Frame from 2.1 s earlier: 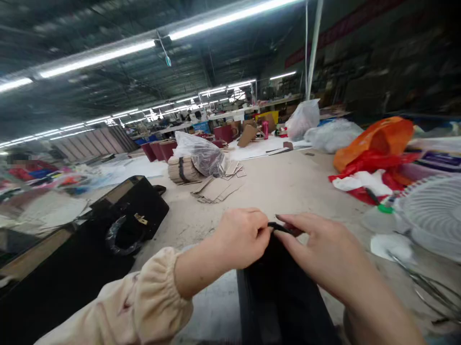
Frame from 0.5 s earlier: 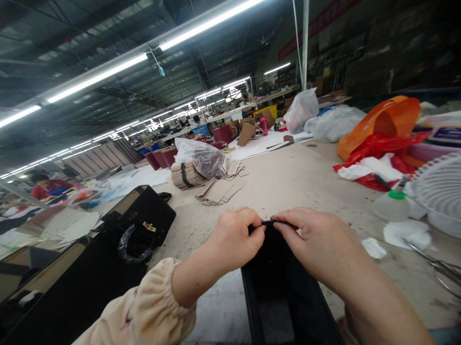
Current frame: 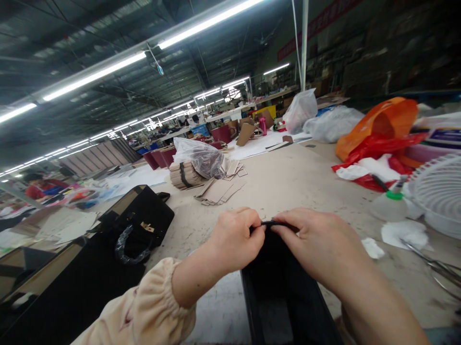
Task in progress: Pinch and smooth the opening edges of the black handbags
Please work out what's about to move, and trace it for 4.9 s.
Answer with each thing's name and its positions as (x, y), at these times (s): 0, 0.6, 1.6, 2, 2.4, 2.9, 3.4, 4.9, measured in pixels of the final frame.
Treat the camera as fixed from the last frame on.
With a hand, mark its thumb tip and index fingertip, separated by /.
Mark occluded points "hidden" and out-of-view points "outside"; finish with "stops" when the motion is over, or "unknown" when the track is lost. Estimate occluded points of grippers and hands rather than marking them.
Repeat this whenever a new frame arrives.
black open handbag shell: (282, 287) (277, 287) (281, 288) (279, 287) (275, 286) (274, 285) (273, 286) (281, 318)
left hand: (260, 227)/(258, 235) (257, 233)/(259, 227) (258, 230)/(260, 233) (261, 231)/(262, 233) (257, 229)/(259, 230) (254, 228)/(254, 231) (254, 227)/(254, 227) (250, 225)/(250, 222)
right hand: (280, 224)/(272, 225) (279, 221)/(271, 224) (280, 221)/(271, 224) (280, 222)/(272, 225) (278, 223)/(271, 225) (277, 224)/(271, 226) (277, 223)/(271, 226) (265, 222)/(273, 229)

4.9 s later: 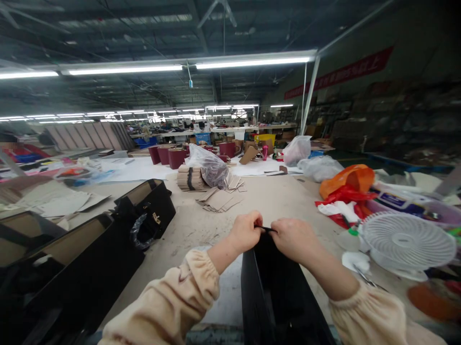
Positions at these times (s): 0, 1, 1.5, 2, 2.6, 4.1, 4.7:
black open handbag shell: (277, 292) (260, 304) (258, 300) (260, 299) (260, 300) (259, 295) (266, 293)
right hand: (274, 229)/(277, 236) (276, 233)/(281, 241) (278, 234)/(284, 243) (277, 237)/(280, 239) (273, 237)/(269, 231) (267, 232)/(264, 234) (270, 231)/(265, 229)

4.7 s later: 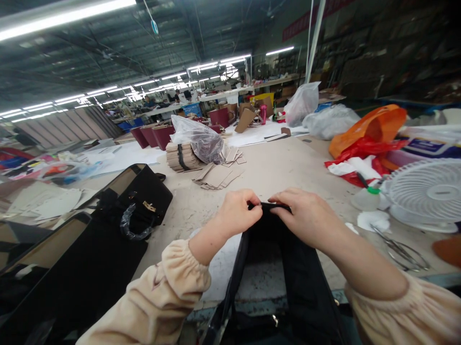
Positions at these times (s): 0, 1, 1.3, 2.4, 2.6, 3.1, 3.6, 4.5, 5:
left hand: (257, 208)/(260, 208) (268, 211)/(269, 204) (265, 206)/(267, 204) (266, 210)/(266, 208) (265, 207)/(266, 205) (266, 212)/(263, 206) (254, 210)/(257, 208) (256, 210)/(259, 204) (255, 209)/(257, 203)
right hand: (276, 207)/(269, 204) (272, 206)/(272, 210) (282, 211)/(276, 207) (285, 207)/(283, 211) (286, 206)/(284, 210) (285, 208)/(280, 206) (279, 209)/(272, 207) (278, 206)/(278, 207) (276, 210)/(273, 203)

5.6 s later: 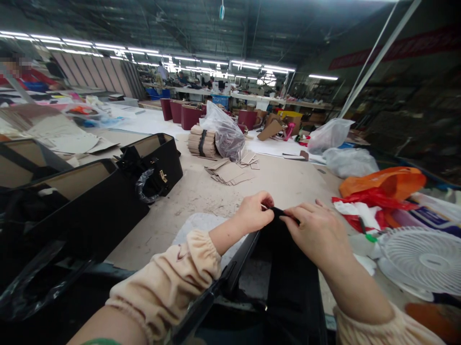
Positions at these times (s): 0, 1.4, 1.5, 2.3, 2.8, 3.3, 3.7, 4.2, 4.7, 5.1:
black open handbag shell: (274, 283) (276, 287) (275, 288) (267, 263) (263, 256) stops
left hand: (269, 213)/(272, 209) (274, 211)/(279, 213) (275, 211)/(278, 215) (278, 211)/(272, 215) (278, 213)/(279, 216) (280, 214)/(279, 218) (279, 215)/(280, 214) (278, 218)/(276, 219) (275, 217)/(276, 214) (276, 226)/(272, 225)
right hand: (285, 216)/(285, 214) (287, 218)/(286, 220) (286, 218)/(284, 221) (296, 219)/(289, 212) (297, 217)/(288, 211) (298, 217)/(288, 210) (296, 216)/(287, 209) (297, 216)/(286, 209) (295, 219)/(286, 209) (292, 221)/(282, 212)

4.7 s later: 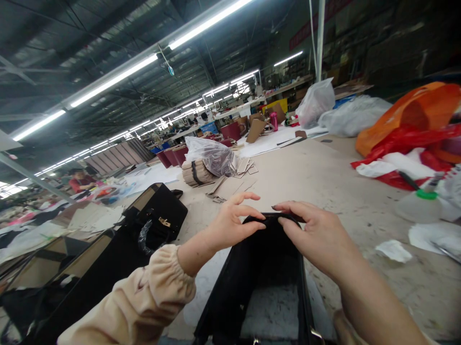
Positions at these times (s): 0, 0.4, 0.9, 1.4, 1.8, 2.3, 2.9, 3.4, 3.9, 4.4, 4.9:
black open handbag shell: (259, 282) (261, 283) (258, 281) (258, 280) (258, 281) (259, 281) (260, 279) (263, 278) (265, 274) (264, 279) (264, 279)
left hand: (263, 226)/(264, 222) (268, 236)/(264, 237) (259, 231)/(260, 206) (258, 223)/(263, 224) (258, 224)/(263, 224) (257, 219)/(261, 226) (265, 220)/(261, 224) (265, 219)/(268, 225) (279, 223)/(274, 225) (277, 221)/(274, 227) (275, 226)/(275, 227)
right hand: (286, 220)/(273, 211) (282, 224)/(266, 218) (277, 223)/(272, 225) (276, 220)/(274, 223) (275, 220)/(272, 222) (274, 218)/(274, 221) (276, 217)/(273, 220) (283, 218)/(277, 208) (286, 216)/(278, 209) stops

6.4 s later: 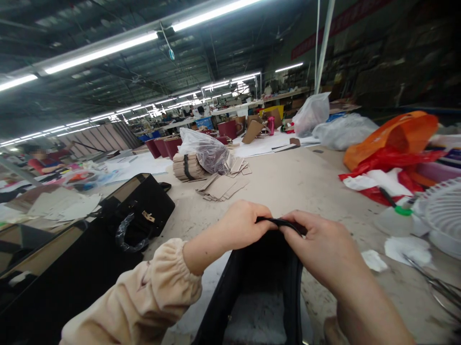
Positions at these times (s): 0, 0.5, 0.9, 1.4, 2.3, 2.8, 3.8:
black open handbag shell: (256, 286) (258, 288) (267, 287) (273, 290) (269, 283) (286, 274) (280, 267)
left hand: (275, 225)/(273, 230) (278, 234)/(271, 230) (276, 223)/(269, 224) (286, 225)/(287, 227) (260, 206)/(254, 212) (253, 215)/(245, 217) (256, 210)/(240, 213)
right hand: (287, 228)/(278, 225) (287, 228)/(277, 215) (292, 230)/(280, 213) (302, 228)/(283, 215) (293, 297)/(298, 220) (339, 251)/(324, 220) (328, 244)/(308, 226)

